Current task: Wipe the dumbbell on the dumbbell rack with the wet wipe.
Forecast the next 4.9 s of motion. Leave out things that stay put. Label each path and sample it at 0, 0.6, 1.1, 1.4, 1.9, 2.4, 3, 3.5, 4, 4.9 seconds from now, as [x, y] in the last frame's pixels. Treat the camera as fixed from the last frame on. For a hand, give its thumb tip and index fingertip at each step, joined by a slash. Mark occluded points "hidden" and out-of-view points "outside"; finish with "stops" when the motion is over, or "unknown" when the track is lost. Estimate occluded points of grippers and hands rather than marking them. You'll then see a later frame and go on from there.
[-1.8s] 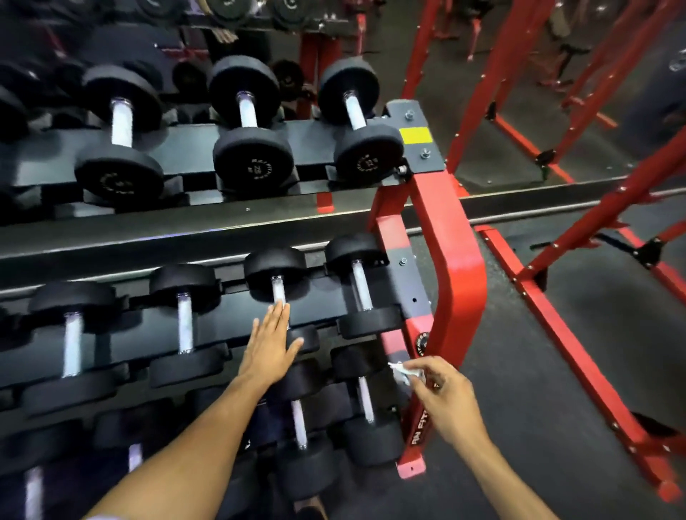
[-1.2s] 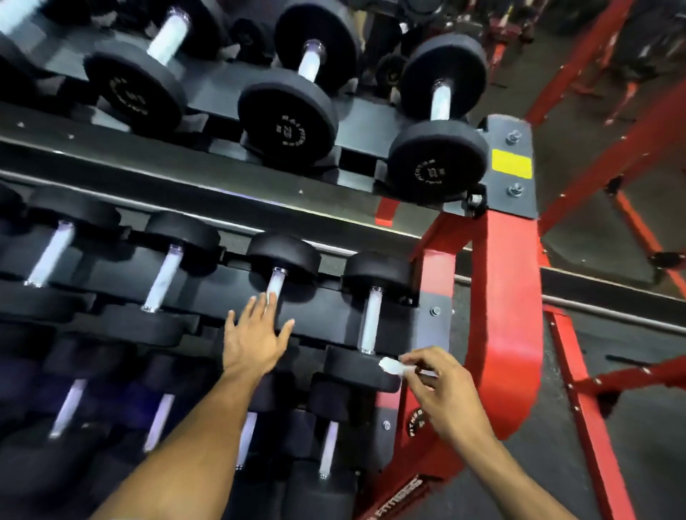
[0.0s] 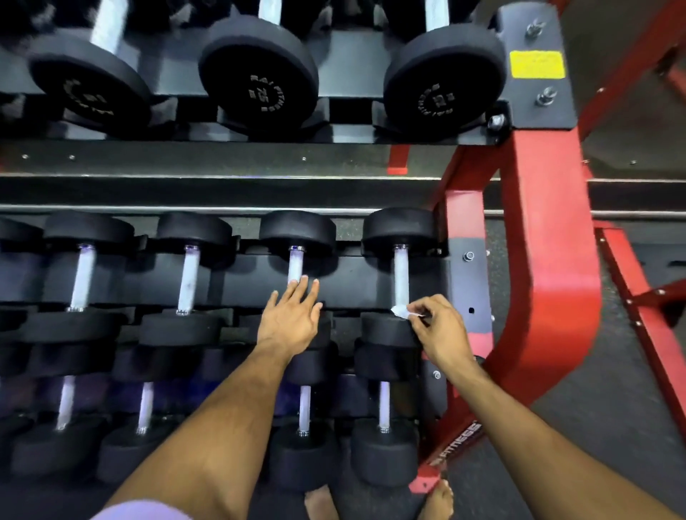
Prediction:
white wet wipe: [402, 311] [424, 304] [400, 254] [397, 268] [396, 256] [398, 297] [411, 267] [411, 298] [410, 269] [391, 266]
left hand: [316, 303]/[312, 280] [315, 303]/[304, 284] [313, 304]/[303, 286] stops
right hand: [415, 319]/[409, 314] [431, 311]/[427, 304] [408, 264]/[406, 260] [401, 285]/[397, 279] [400, 263]/[393, 258] [399, 299]/[392, 292] [414, 272]/[413, 266] [415, 303]/[406, 296] [415, 278]/[406, 270] [397, 289]/[394, 295]

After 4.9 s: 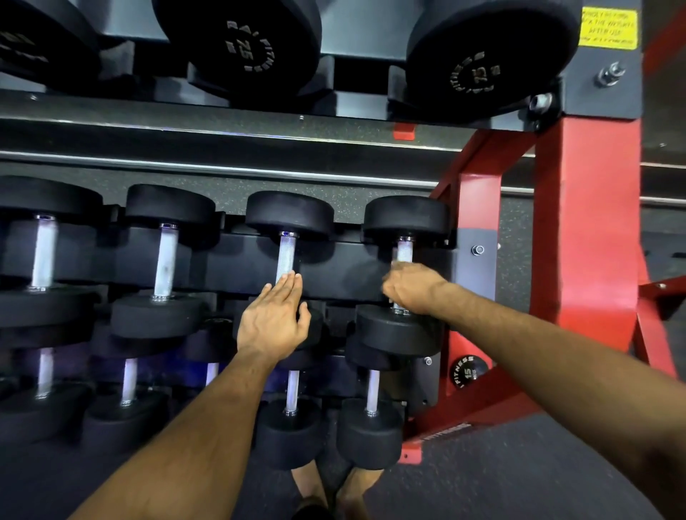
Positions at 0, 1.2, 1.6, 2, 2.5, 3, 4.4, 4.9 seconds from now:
white wet wipe: [393, 261] [422, 262] [403, 286] [409, 261] [416, 291] [379, 383] [277, 250] [269, 272]
left hand: [300, 304]/[291, 281] [300, 305]/[292, 282] [300, 306]/[290, 283] [299, 307]/[291, 285] [301, 307]/[293, 282] [217, 334]/[226, 300] [167, 292]/[164, 260] [166, 292]/[164, 261]
right hand: [398, 287]/[394, 292] [428, 272]/[424, 258] [410, 268]/[388, 284] [418, 247]/[395, 251] [423, 295]/[405, 286] [394, 380]/[373, 369] [279, 256]/[277, 247] [268, 289]/[268, 288]

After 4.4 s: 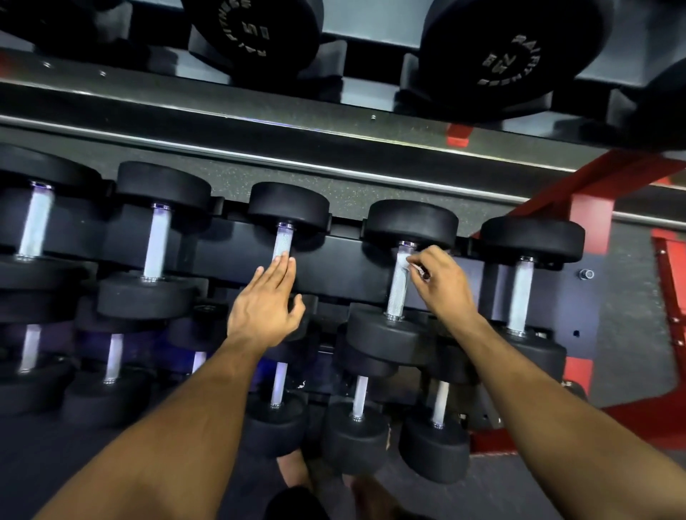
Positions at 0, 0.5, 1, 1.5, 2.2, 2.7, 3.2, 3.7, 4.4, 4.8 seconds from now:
white wet wipe: [411, 263] [394, 284] [402, 255] [395, 302] [408, 313] [413, 271] [383, 271] [383, 280] [382, 292] [413, 266]
right hand: [413, 269]/[410, 260] [394, 301]/[391, 300] [404, 260]/[403, 250] [400, 299]/[395, 296] [406, 313]/[406, 309] [410, 273]/[413, 267] [397, 280]/[391, 280] [392, 305]/[389, 312] [395, 294]/[381, 294] [417, 266]/[405, 258]

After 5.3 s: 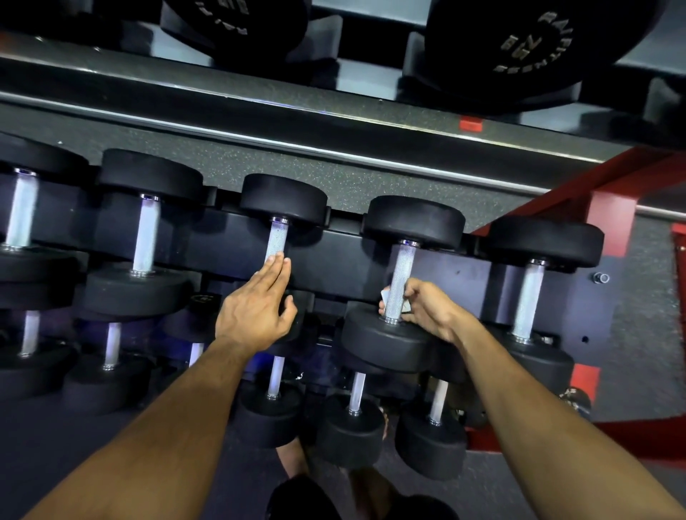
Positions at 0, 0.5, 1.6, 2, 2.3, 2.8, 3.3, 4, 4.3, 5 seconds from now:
white wet wipe: [397, 301] [392, 270] [296, 344] [257, 321] [261, 276] [270, 237] [255, 265] [259, 240] [253, 288] [282, 245]
left hand: [288, 297]/[284, 263] [287, 299]/[283, 264] [158, 303]/[163, 264] [127, 269]/[133, 234] [138, 268]/[140, 234] stops
right hand: [405, 294]/[386, 293] [401, 289]/[385, 276] [302, 344]/[285, 341] [262, 322]/[251, 308] [265, 278]/[253, 273] [272, 245]/[271, 232] [257, 269]/[261, 267] [269, 248]/[270, 245] [254, 287]/[254, 283] [288, 244]/[281, 237]

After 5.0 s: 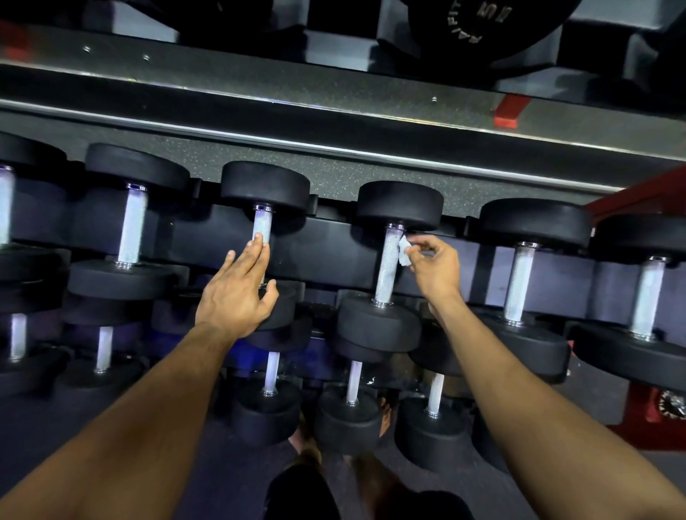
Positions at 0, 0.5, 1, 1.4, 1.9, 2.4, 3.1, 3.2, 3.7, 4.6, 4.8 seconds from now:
white wet wipe: [404, 251] [396, 291] [401, 250] [394, 292] hidden hidden hidden hidden hidden [393, 287] [396, 267]
right hand: [409, 250]/[406, 243] [397, 297]/[392, 289] [399, 245]/[403, 242] [393, 285]/[398, 283] [384, 250]/[388, 255] [387, 259]/[391, 265] [374, 259]/[375, 261] [375, 270]/[374, 273] [388, 267]/[380, 266] [396, 283]/[376, 277] [398, 263]/[382, 252]

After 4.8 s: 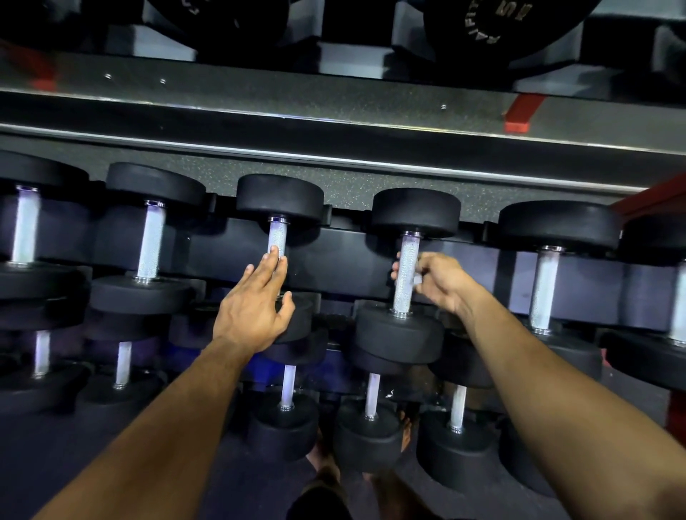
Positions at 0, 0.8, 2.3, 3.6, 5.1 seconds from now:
white wet wipe: [415, 276] [421, 307] [205, 372] [262, 226] [262, 230]
left hand: [286, 294]/[279, 262] [287, 295]/[277, 259] [144, 264]/[139, 226] [146, 265]/[152, 230] [144, 267]/[151, 233]
right hand: [416, 271]/[400, 260] [429, 312]/[413, 302] [218, 376]/[184, 364] [267, 234]/[265, 223] [264, 237]/[267, 228]

